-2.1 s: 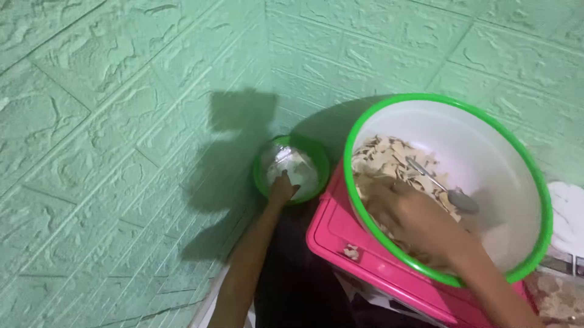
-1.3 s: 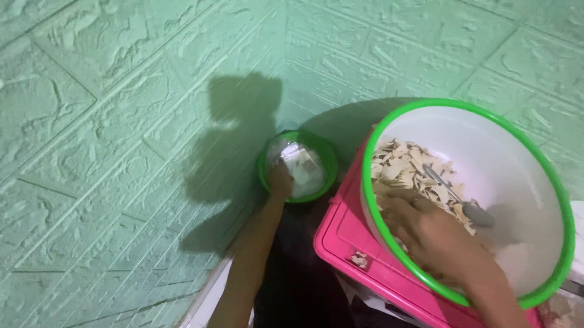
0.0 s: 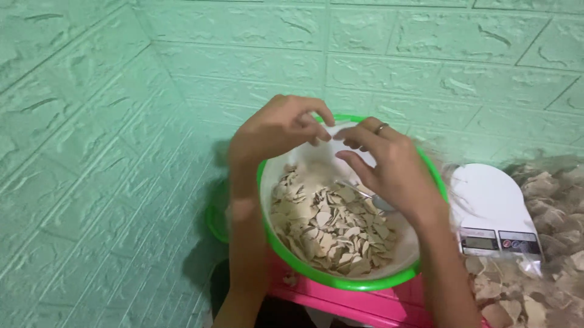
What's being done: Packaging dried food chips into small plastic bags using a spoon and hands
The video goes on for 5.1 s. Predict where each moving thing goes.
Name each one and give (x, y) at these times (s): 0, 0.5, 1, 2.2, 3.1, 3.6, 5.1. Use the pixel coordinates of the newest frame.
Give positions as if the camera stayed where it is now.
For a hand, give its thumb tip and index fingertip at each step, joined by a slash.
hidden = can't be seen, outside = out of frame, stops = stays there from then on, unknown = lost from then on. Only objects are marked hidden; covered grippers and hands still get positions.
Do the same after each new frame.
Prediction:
small clear plastic bag: (319, 157) (319, 154) (330, 148) (337, 147) (327, 138) (325, 135) (331, 148)
left hand: (317, 129)/(330, 131) (309, 142)/(318, 135) (317, 140)/(321, 139) (329, 137)/(338, 127) (337, 139)/(327, 121) (321, 121)/(320, 120) (358, 161)/(364, 150)
right hand: (342, 153)/(338, 140) (338, 137)/(339, 128) (353, 128)/(359, 110) (344, 137)/(354, 109) (327, 145)/(332, 127) (337, 147)/(343, 135) (336, 167)/(305, 161)

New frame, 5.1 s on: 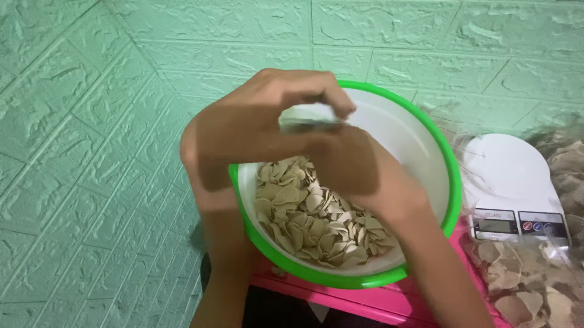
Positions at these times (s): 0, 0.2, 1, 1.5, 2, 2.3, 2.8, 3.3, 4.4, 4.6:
small clear plastic bag: (312, 122) (318, 123) (308, 103) (307, 106) (303, 109) (302, 108) (304, 105) (297, 94) (249, 26) (233, 25)
metal spoon: (356, 173) (356, 173) (356, 173) (351, 171) (345, 135) (334, 142) (327, 143) (343, 83) (357, 107) (351, 143)
left hand: (343, 139)/(351, 124) (301, 177)/(345, 87) (290, 141)/(317, 102) (288, 146)/(313, 101) (292, 148)/(318, 107) (286, 139)/(310, 103) (291, 134)/(308, 98) (281, 116)/(302, 79) (270, 68)/(273, 8) (268, 55)/outside
right hand: (323, 146)/(287, 140) (320, 138)/(285, 138) (368, 139)/(364, 148) (348, 165)/(348, 163) (356, 135)/(364, 138) (352, 134)/(357, 128) (343, 137)/(345, 124) (376, 82)/(381, 71) (384, 92)/(383, 89) (373, 127)/(373, 126)

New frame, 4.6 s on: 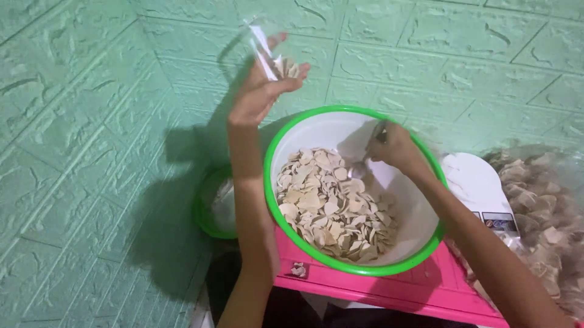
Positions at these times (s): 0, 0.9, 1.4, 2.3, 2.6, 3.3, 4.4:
small clear plastic bag: (276, 56) (309, 79) (322, 92) (326, 89) (326, 91) (324, 113) (320, 83)
metal spoon: (368, 157) (370, 130) (379, 55) (365, 159) (360, 166) (385, 81) (365, 157)
left hand: (304, 83)/(285, 35) (315, 109)/(315, 78) (319, 124)/(332, 84) (318, 125)/(331, 93) (318, 125)/(329, 95) (312, 139)/(326, 121) (318, 117)/(327, 85)
right hand: (373, 144)/(373, 143) (380, 118)/(379, 114) (385, 41)/(396, 41) (371, 144)/(368, 142) (357, 160)/(356, 158) (400, 67)/(397, 70) (366, 148)/(365, 143)

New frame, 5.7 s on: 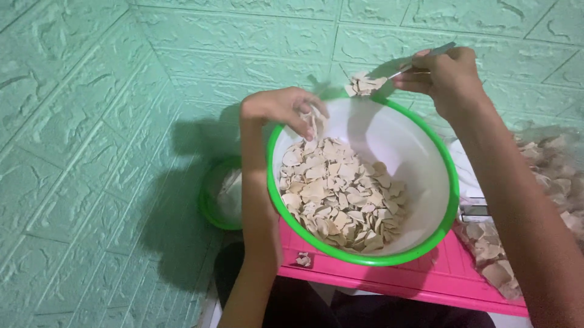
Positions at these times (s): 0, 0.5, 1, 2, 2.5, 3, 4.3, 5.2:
small clear plastic bag: (325, 109) (327, 93) (312, 63) (320, 82) (328, 103) (324, 86) (321, 87) (325, 104)
metal spoon: (400, 72) (369, 50) (382, 118) (370, 135) (402, 54) (402, 16) (375, 162) (379, 46)
left hand: (309, 139)/(328, 119) (320, 121)/(332, 100) (319, 88)/(320, 71) (321, 117)/(327, 86) (316, 132)/(335, 112) (322, 107)/(326, 92) (319, 114)/(320, 94) (315, 129)/(321, 114)
right hand: (414, 56)/(411, 64) (380, 35)/(382, 34) (391, 108)/(387, 108) (366, 129)/(366, 133) (411, 40)/(403, 52) (412, 10)/(405, 12) (376, 155)/(374, 157) (387, 32)/(386, 31)

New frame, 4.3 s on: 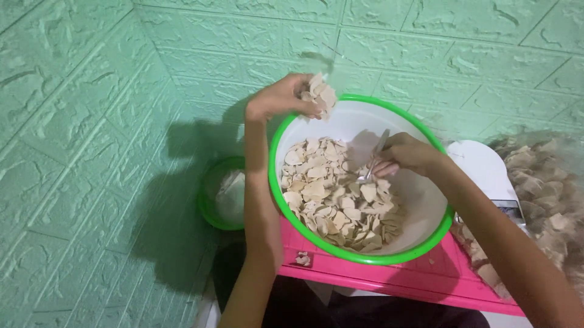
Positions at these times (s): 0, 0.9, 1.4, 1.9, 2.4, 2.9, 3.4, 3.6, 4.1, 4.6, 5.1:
small clear plastic bag: (323, 87) (327, 104) (319, 82) (320, 88) (322, 92) (324, 108) (327, 93) (321, 84) (319, 73) (317, 74) (326, 103)
metal spoon: (374, 162) (381, 49) (416, 53) (371, 148) (369, 151) (388, 86) (373, 42) (410, 25) (384, 130) (363, 166) (378, 109)
left hand: (320, 113)/(322, 94) (317, 129)/(322, 114) (323, 101)/(327, 85) (326, 101)/(319, 92) (322, 118)/(316, 99) (318, 130)/(329, 111) (326, 118)/(332, 97) (326, 101)/(328, 78) (321, 87)/(324, 77) (322, 108)/(322, 67) (326, 127)/(337, 100)
right hand: (375, 155)/(372, 157) (387, 35)/(387, 35) (421, 37)/(418, 45) (370, 152)/(368, 150) (369, 146)/(370, 149) (387, 80)/(391, 93) (380, 35)/(373, 34) (423, 16)/(417, 20) (382, 125)/(381, 127) (360, 160)/(358, 166) (390, 103)/(387, 106)

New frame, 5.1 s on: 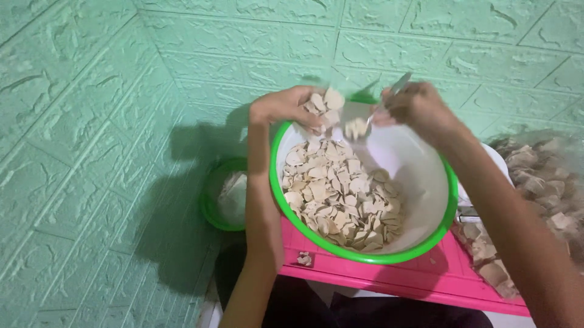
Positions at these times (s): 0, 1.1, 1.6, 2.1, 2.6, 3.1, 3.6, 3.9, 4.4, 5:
small clear plastic bag: (325, 104) (325, 94) (323, 98) (324, 105) (325, 112) (328, 103) (323, 82) (325, 93) (342, 109) (517, 127)
metal spoon: (377, 109) (383, 147) (372, 181) (372, 168) (389, 97) (412, 49) (387, 173) (381, 182) stops
left hand: (325, 127)/(336, 101) (326, 101)/(329, 93) (322, 99)/(323, 97) (320, 122)/(328, 103) (319, 134)/(333, 112) (325, 117)/(332, 98) (322, 108)/(326, 74) (326, 118)/(329, 90) (327, 132)/(337, 98) (321, 116)/(333, 97)
right hand: (389, 103)/(386, 106) (382, 139)/(380, 142) (373, 177)/(361, 182) (369, 161)/(367, 167) (392, 86)/(391, 88) (423, 43)/(425, 41) (387, 169)/(389, 152) (365, 145)/(373, 119) (336, 137)/(349, 129) (504, 136)/(511, 145)

